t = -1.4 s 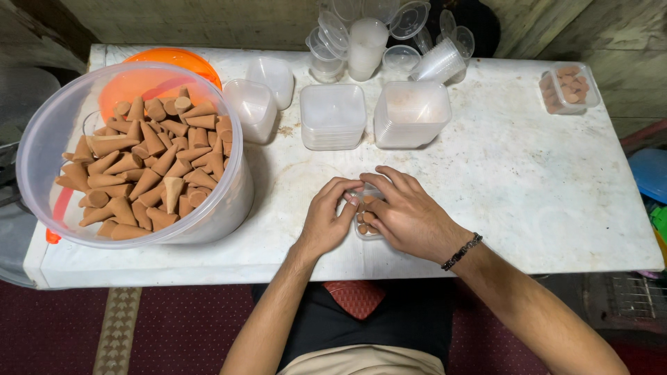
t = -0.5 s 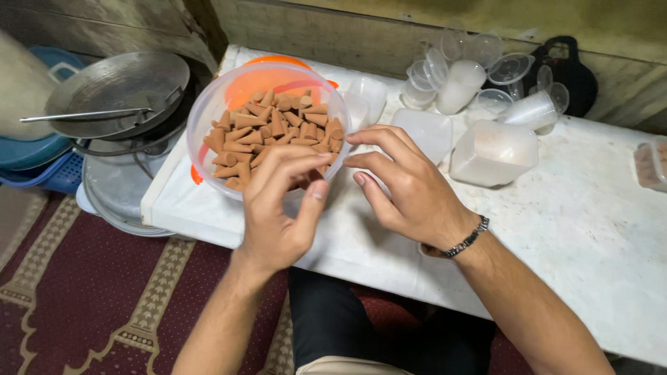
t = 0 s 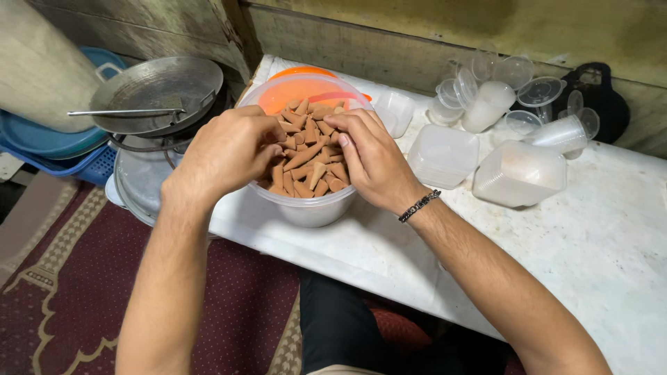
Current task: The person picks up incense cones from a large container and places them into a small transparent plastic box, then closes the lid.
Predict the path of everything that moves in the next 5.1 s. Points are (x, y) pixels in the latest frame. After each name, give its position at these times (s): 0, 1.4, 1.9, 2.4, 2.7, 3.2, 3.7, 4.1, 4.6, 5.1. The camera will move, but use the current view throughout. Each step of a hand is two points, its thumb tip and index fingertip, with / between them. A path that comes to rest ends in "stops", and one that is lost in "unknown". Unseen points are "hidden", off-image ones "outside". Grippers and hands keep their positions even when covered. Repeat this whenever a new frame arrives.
brown incense cone: hidden (346, 131) (509, 245) (480, 258) (461, 255) (456, 254) hidden hidden hidden hidden
left hand: (272, 147)/(276, 141) (352, 125)/(353, 116) (499, 241)/(503, 231) (442, 226)/(448, 213) (445, 233)/(454, 218) (445, 234)/(455, 221) (456, 248)/(457, 219) (454, 246)/(458, 219) (457, 262)/(461, 218) (456, 250)/(457, 208)
right hand: (344, 133)/(326, 120) (407, 149)/(404, 132) (521, 253)/(509, 243) (485, 266)/(482, 253) (465, 271)/(462, 264) (468, 268)/(461, 259) (459, 270)/(458, 266) (471, 263)/(468, 254) (476, 251)/(461, 244) (489, 238)/(470, 228)

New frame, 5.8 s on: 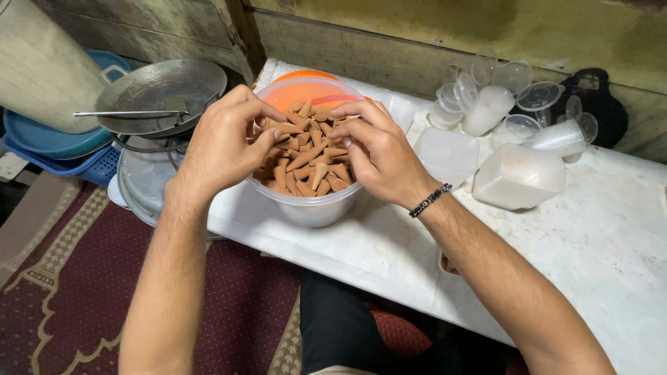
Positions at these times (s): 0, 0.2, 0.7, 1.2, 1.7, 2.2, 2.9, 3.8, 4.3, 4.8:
brown incense cone: hidden hidden hidden hidden (419, 183) (493, 241) (481, 252) (471, 250) (470, 247) hidden
left hand: (274, 131)/(280, 118) (270, 150)/(273, 146) (284, 156)/(279, 154) (276, 155)/(278, 147) (421, 188)/(421, 183) (483, 237)/(488, 228) (455, 243)/(465, 214) (454, 244)/(466, 215) (455, 244)/(467, 216) (452, 228)/(459, 203)
right hand: (351, 137)/(332, 138) (344, 135)/(323, 135) (350, 138)/(327, 138) (352, 140)/(328, 139) (437, 159)/(425, 149) (501, 256)/(495, 238) (486, 262)/(485, 251) (479, 259)/(480, 255) (482, 257)/(483, 253) (474, 233)/(468, 219)

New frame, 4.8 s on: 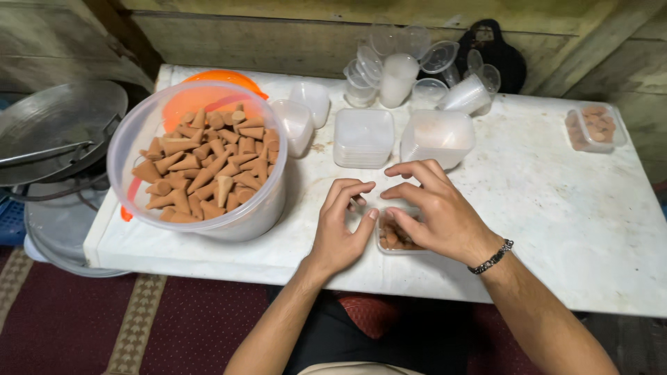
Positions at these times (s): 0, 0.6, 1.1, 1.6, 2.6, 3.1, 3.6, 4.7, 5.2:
brown incense cone: hidden hidden hidden hidden (418, 204) (428, 209) (407, 235) (412, 229) hidden
left hand: (374, 210)/(374, 184) (167, 157)/(168, 134) (168, 154)/(165, 134) (169, 154)/(171, 133) (422, 215)/(417, 201) (388, 208)/(387, 177) (380, 210)/(386, 193) stops
right hand: (393, 211)/(384, 199) (248, 169)/(230, 172) (244, 171)/(232, 175) (257, 178)/(246, 180) (438, 210)/(424, 191) (437, 220)/(442, 206) (409, 245)/(413, 235) (411, 245)/(412, 235) (419, 242)/(420, 233)

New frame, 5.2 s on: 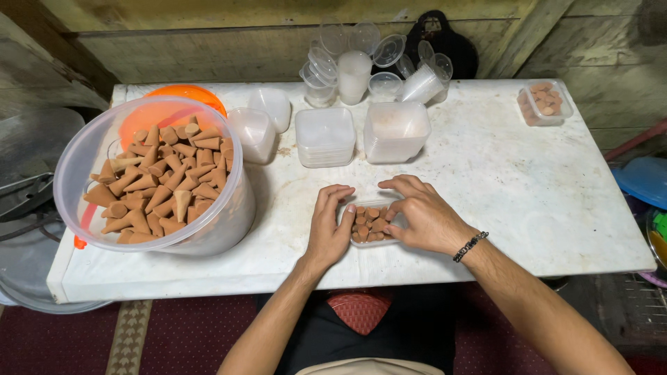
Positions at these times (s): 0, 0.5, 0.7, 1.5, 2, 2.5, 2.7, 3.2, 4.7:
long brown incense cone: (175, 178) (175, 178) (175, 178) (175, 178) (175, 178) (175, 178) (175, 178) (175, 178) (395, 197)
left hand: (350, 206)/(354, 190) (352, 206)/(355, 191) (353, 207)/(355, 191) (353, 207)/(356, 192) (350, 207)/(353, 192) (239, 223)/(239, 194) (131, 189)/(131, 161) (145, 176)/(150, 166) (383, 202)/(384, 191)
right hand: (389, 232)/(391, 223) (391, 233)/(390, 224) (385, 229)/(384, 225) (379, 232)/(378, 223) (380, 231)/(380, 217) (282, 191)/(274, 186) (201, 187)/(194, 187) (173, 144)/(156, 147) (405, 204)/(400, 199)

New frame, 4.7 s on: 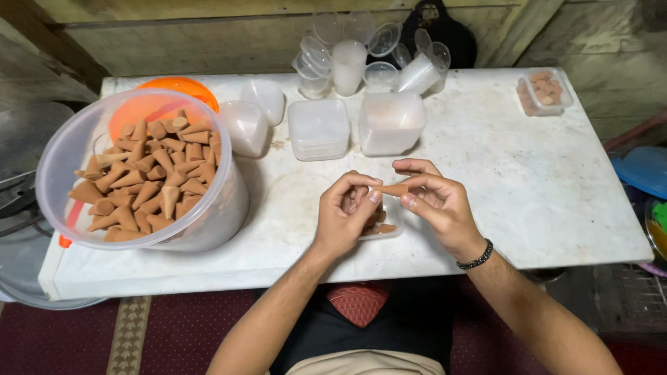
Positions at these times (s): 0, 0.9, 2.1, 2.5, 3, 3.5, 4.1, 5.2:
long brown incense cone: (392, 190) (381, 221) (379, 218) hidden hidden hidden hidden hidden
left hand: (379, 195)/(381, 184) (359, 224)/(354, 177) (358, 224)/(357, 179) (356, 216)/(354, 178) (282, 216)/(273, 184) (83, 181)/(87, 169) (122, 219)/(114, 209) (179, 173)/(170, 168)
right hand: (402, 197)/(397, 192) (381, 237)/(384, 225) (382, 230)/(382, 223) (386, 226)/(386, 219) (313, 204)/(307, 197) (149, 169)/(140, 171) (152, 167)/(147, 170) (232, 151)/(219, 148)

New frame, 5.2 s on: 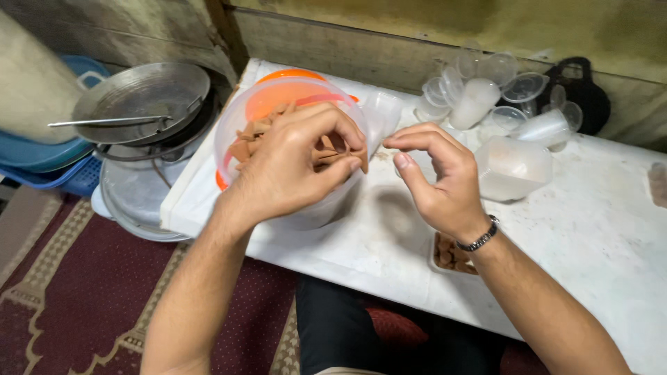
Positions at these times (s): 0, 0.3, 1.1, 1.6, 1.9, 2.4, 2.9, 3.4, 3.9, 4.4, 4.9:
brown incense cone: (357, 158) (472, 218) (493, 244) (477, 246) (476, 246) (474, 245) (474, 245) (474, 245) hidden hidden hidden
left hand: (356, 158)/(354, 152) (466, 222)/(477, 201) (458, 228)/(457, 188) (451, 238)/(459, 205) (451, 238)/(459, 206) (445, 227)/(455, 203) (447, 227)/(456, 205) (446, 226)/(454, 204) (397, 206)/(404, 180) (270, 122)/(279, 112) (292, 138)/(294, 131)
right hand: (398, 152)/(388, 146) (500, 212)/(499, 201) (500, 249)/(498, 244) (478, 254)/(478, 252) (477, 254)/(478, 255) (482, 256)/(483, 256) (478, 252)/(476, 251) (483, 251)/(483, 247) (422, 198)/(420, 193) (315, 141)/(307, 139) (325, 136)/(312, 130)

